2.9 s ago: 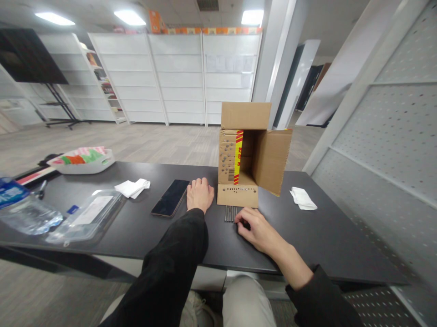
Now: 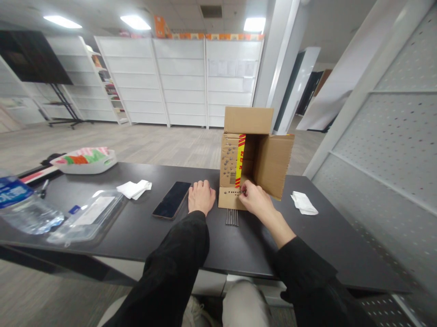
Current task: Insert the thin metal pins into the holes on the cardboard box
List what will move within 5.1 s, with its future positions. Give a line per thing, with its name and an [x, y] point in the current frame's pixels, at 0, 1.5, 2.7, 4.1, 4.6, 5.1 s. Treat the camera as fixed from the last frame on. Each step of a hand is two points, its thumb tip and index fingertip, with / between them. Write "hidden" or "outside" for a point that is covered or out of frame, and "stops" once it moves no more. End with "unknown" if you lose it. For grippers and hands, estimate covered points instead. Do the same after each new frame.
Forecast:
thin metal pin: hidden [239, 189] [241, 207] [238, 217] stops
right hand: [244, 195]/[243, 192] [243, 190]/[245, 187] [247, 214]/[243, 215] [243, 226]/[239, 228] stops

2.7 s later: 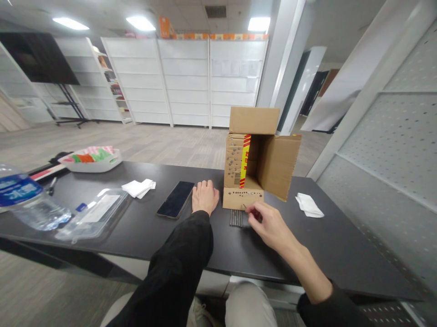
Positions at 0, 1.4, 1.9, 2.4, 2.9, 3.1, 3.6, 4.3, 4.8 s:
thin metal pin: [245, 208] [242, 218] stops
right hand: [251, 215]/[247, 215] [247, 227]/[243, 229] [248, 228]/[242, 228] [248, 229]/[244, 230] [247, 229]/[243, 229] [245, 227]/[242, 229] [245, 227]/[243, 229] [241, 226]/[236, 224] [242, 226]/[237, 225]

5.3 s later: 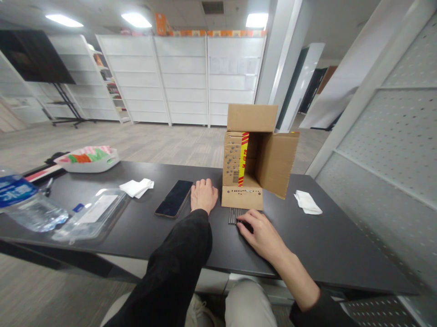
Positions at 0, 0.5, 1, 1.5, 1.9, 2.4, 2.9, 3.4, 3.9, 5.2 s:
right hand: [240, 224]/[236, 223] [241, 224]/[235, 222] [238, 224]/[234, 221] [237, 224]/[234, 220] [235, 224]/[234, 220] [233, 226]/[230, 219] [232, 229]/[227, 220] [243, 216]/[238, 209] [250, 191]/[248, 188] [249, 192]/[249, 193]

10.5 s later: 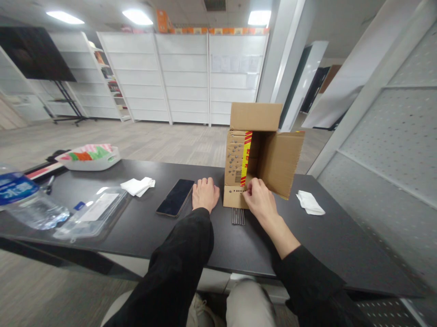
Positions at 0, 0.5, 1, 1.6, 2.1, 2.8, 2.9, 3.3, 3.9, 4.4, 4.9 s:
thin metal pin: [244, 190] [245, 190] [246, 189] [249, 191] [250, 213] [247, 219] stops
right hand: [250, 191]/[249, 189] [251, 191]/[248, 190] [251, 190]/[249, 189] [254, 192]/[254, 192] [256, 214]/[255, 216] [252, 228]/[249, 228] [251, 228]/[249, 228] [251, 228]/[248, 228] [250, 228]/[246, 229] [250, 227]/[245, 227] [251, 227]/[245, 222]

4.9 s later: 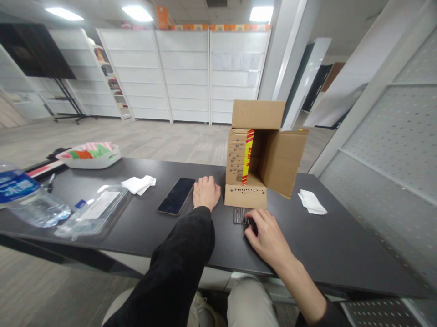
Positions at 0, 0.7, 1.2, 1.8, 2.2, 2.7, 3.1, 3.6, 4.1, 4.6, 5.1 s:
right hand: [252, 226]/[246, 221] [252, 226]/[243, 216] [251, 225]/[243, 215] [254, 219]/[248, 211] [260, 202]/[257, 194] [257, 190]/[254, 191] [256, 190]/[253, 189] stops

